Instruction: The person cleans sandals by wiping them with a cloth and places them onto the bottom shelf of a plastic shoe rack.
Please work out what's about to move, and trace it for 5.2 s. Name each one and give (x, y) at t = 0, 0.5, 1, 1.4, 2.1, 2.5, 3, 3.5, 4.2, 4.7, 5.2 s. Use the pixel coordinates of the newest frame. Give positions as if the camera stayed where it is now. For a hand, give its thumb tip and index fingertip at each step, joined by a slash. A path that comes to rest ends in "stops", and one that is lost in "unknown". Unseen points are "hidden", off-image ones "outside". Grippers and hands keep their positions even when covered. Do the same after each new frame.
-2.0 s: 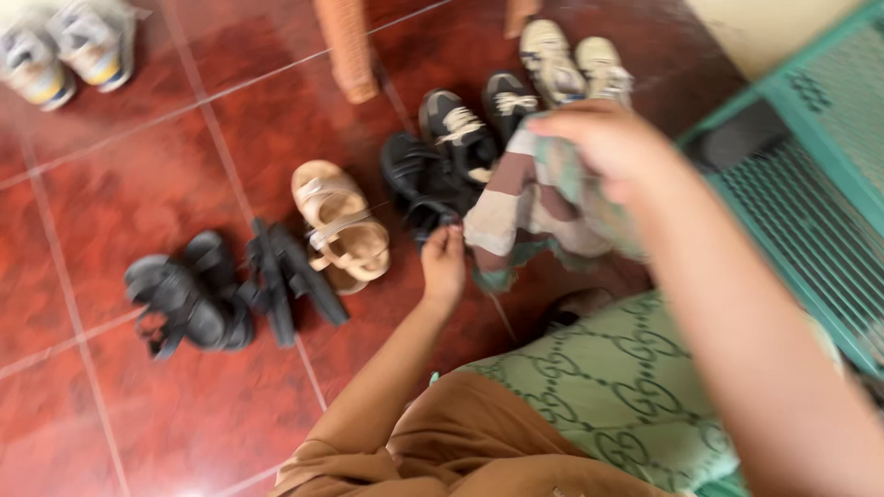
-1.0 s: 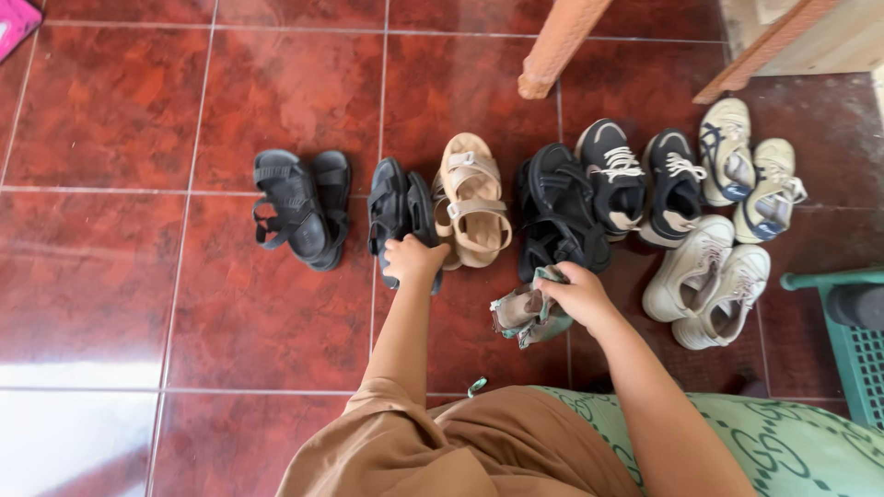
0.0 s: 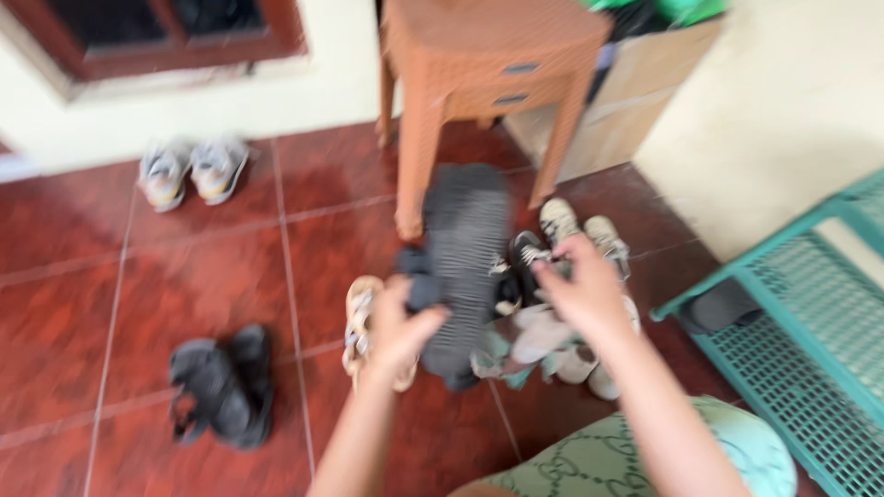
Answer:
patterned cleaning cloth: (532, 342) outside (875, 484) outside outside outside outside outside outside outside outside
black strapped sandal: (463, 269) outside outside (839, 399) (799, 416) outside outside outside outside outside outside
black strapped sandal: (418, 269) outside outside (851, 406) (809, 488) stops
left hand: (443, 314)/(436, 298) outside outside (862, 456)/(842, 423) (820, 467)/(781, 434) outside outside outside outside outside outside
right hand: (542, 266)/(561, 264) outside outside (870, 402)/(842, 393) (815, 418)/(819, 445) outside outside outside outside outside outside

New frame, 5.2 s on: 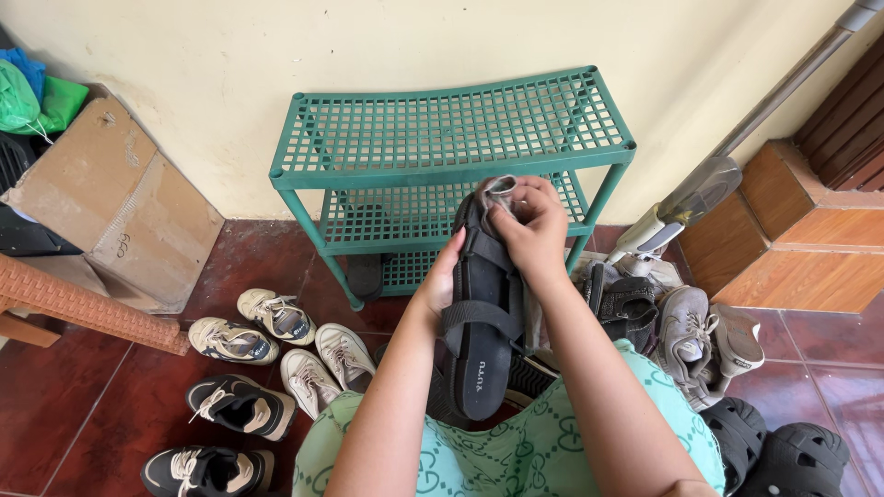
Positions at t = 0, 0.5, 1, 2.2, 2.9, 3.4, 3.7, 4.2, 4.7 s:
patterned cleaning cloth: (497, 197) (491, 204) (466, 254) (429, 241) (503, 271) (405, 258) (432, 275) (428, 273) (419, 275)
black strapped sandal: (482, 304) (481, 290) (464, 279) (436, 276) (418, 265) (375, 233) (368, 252) (354, 249) (356, 253)
left hand: (460, 229)/(494, 233) (452, 222)/(489, 224) (411, 214)/(455, 206) (401, 206)/(402, 191) (367, 203)/(356, 194) (343, 209)/(317, 205) (314, 217)/(282, 218) (287, 230)/(283, 228) (292, 227)/(270, 239)
right hand: (494, 206)/(501, 197) (497, 210)/(502, 196) (482, 256)/(477, 245) (438, 255)/(429, 231) (514, 214)/(492, 206) (431, 279)/(404, 259) (454, 285)/(439, 279) (450, 277)/(417, 264) (450, 275)/(418, 265)

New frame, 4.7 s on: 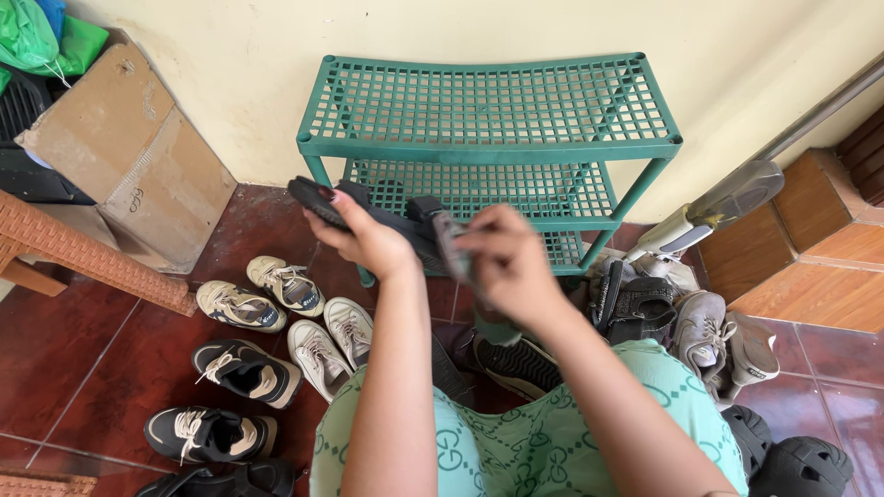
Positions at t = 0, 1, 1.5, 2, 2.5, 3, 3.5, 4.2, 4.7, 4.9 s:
patterned cleaning cloth: (459, 255) (491, 313) (536, 256) (502, 331) (494, 337) (500, 323) (510, 286) (484, 294) (509, 314) (534, 302)
black strapped sandal: (389, 228) (376, 224) (394, 217) (416, 215) (400, 212) (385, 212) (361, 211) (366, 209) (388, 209) (398, 213)
left hand: (331, 196)/(302, 206) (306, 212)/(303, 206) (294, 209)/(343, 152) (341, 200)/(380, 158) (312, 203)/(365, 148) (306, 213)/(351, 159) (256, 223)/(295, 155) (282, 215)/(320, 154) (315, 206)/(356, 160) (311, 204)/(358, 156)
right hand: (490, 258)/(459, 245) (498, 265)/(464, 250) (564, 216)/(546, 202) (475, 248)/(465, 234) (469, 260)/(447, 244) (487, 268)/(451, 245) (506, 251)/(482, 237) (476, 263)/(460, 256) (483, 271)/(474, 266) (525, 255)/(513, 248)

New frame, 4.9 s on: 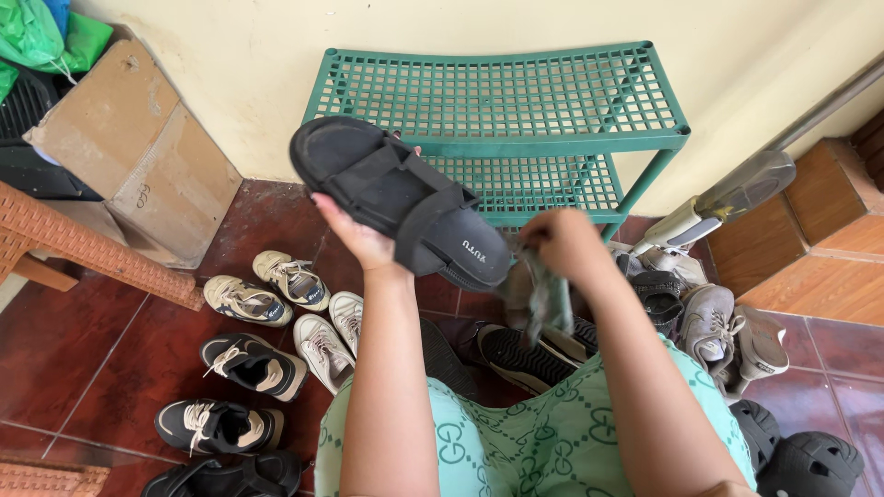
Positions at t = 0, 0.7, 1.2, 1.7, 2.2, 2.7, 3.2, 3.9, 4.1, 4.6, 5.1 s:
patterned cleaning cloth: (539, 293) (512, 271) (512, 234) (489, 324) (495, 317) (529, 255) (532, 256) (515, 316) (491, 207) (501, 282) (540, 224)
black strapped sandal: (401, 203) (398, 207) (426, 194) (467, 222) (460, 219) (445, 218) (416, 215) (458, 218) (452, 215) (406, 205) (454, 230)
left hand: (313, 194)/(359, 146) (296, 201)/(345, 136) (385, 189)/(427, 160) (446, 192)/(469, 163) (428, 186)/(453, 172) (383, 173)/(436, 152) (334, 184)/(384, 151) (421, 186)/(457, 167) (397, 188)/(443, 165) (338, 181)/(386, 149) (375, 173)/(460, 144)
right hand: (530, 245)/(517, 238) (531, 204)/(530, 195) (472, 257)/(445, 230) (482, 276)/(478, 220) (494, 266)/(479, 208) (527, 238)/(504, 202) (535, 221)/(511, 208) (471, 227)/(482, 187) (472, 221)/(479, 187) (498, 263)/(491, 238) (557, 182)/(558, 169)

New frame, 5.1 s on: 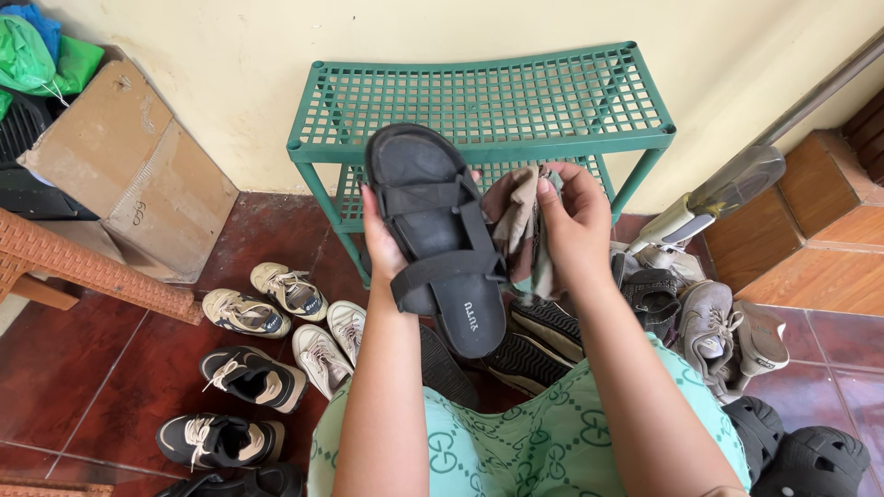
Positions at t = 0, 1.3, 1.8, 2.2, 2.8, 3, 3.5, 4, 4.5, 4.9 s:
patterned cleaning cloth: (522, 228) (536, 254) (586, 228) (536, 256) (509, 253) (529, 232) (531, 234) (519, 235) (507, 225) (440, 265)
black strapped sandal: (435, 237) (494, 263) (484, 259) (474, 258) (467, 251) (471, 251) (463, 245) (483, 248) (466, 247) (400, 220)
left hand: (353, 184)/(438, 152) (481, 217)/(511, 216) (474, 226)/(497, 206) (472, 228)/(496, 211) (420, 200)/(465, 191) (427, 200)/(470, 193) (448, 195)/(452, 174) (485, 203)/(462, 167) (458, 188)/(437, 159) (372, 182)/(336, 202)
right hand: (538, 185)/(538, 173) (539, 206)/(543, 193) (601, 180)/(602, 169) (551, 208)/(534, 194) (516, 211)/(511, 194) (544, 190)/(551, 180) (545, 192)/(549, 178) (526, 206)/(532, 187) (512, 209)/(519, 188) (455, 264)/(444, 244)

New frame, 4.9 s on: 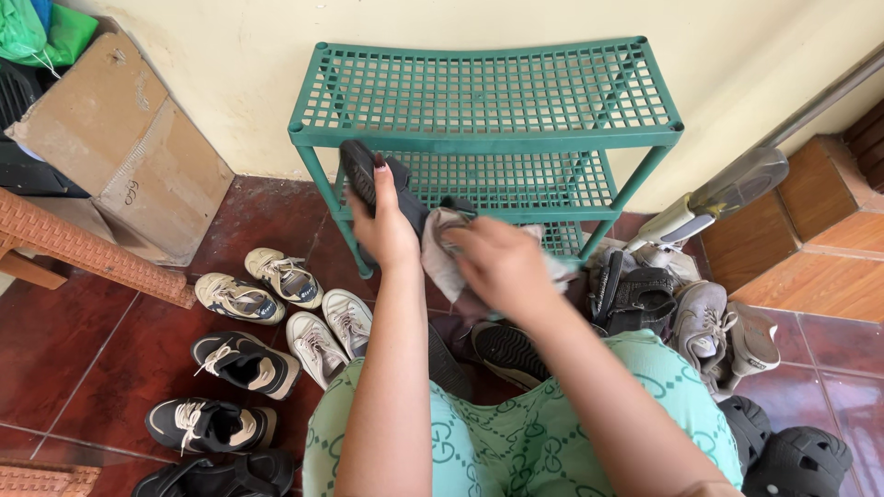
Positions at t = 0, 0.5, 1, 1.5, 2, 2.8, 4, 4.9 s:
patterned cleaning cloth: (449, 255) (507, 302) (458, 291) (480, 232) (529, 320) (497, 195) (514, 250) (513, 243)
black strapped sandal: (407, 210) (385, 213) (398, 211) (381, 222) (377, 214) (417, 191) (376, 193) (365, 194)
left hand: (381, 169)/(343, 189) (335, 174)/(300, 174) (357, 169)/(324, 168) (315, 184)/(313, 177) (315, 188)/(299, 171) (334, 172)/(356, 162) (356, 187)/(323, 178) (347, 184)/(315, 169)
right hand: (464, 255)/(454, 235) (504, 273)/(491, 265) (458, 257)/(438, 239) (511, 230)/(495, 203) (513, 268)/(499, 261) (486, 235)/(493, 202) (530, 207)/(528, 195) (541, 201)/(541, 182)

